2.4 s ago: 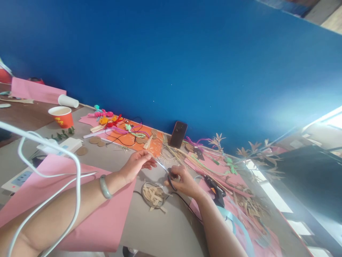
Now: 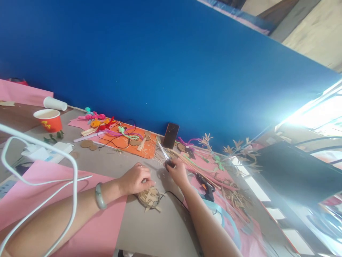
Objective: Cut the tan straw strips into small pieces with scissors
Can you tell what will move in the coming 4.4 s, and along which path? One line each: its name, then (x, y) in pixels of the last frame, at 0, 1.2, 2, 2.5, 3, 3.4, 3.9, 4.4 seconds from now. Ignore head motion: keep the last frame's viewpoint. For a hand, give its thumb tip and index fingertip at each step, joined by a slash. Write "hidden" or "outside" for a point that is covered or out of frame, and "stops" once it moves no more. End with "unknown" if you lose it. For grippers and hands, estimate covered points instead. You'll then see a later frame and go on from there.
black-handled scissors: (165, 155) (163, 154) (162, 155) (162, 155) (168, 151) (163, 164) (166, 163) (163, 166)
short tan straw strip: hidden hidden hidden hidden hidden (154, 170) (152, 168) (149, 162)
left hand: (155, 183)/(146, 185) (145, 174)/(147, 174) (150, 186)/(146, 188) (148, 176)/(146, 178) (149, 171)/(149, 173) (154, 170)/(155, 169) (151, 164)/(150, 168) (149, 162)/(150, 168)
right hand: (167, 164)/(169, 168) (163, 160)/(166, 164) (162, 158)/(164, 162) (161, 159)/(163, 163) (165, 158)/(169, 163) (156, 171)/(158, 174) (157, 169)/(156, 173) (157, 172)/(159, 175)

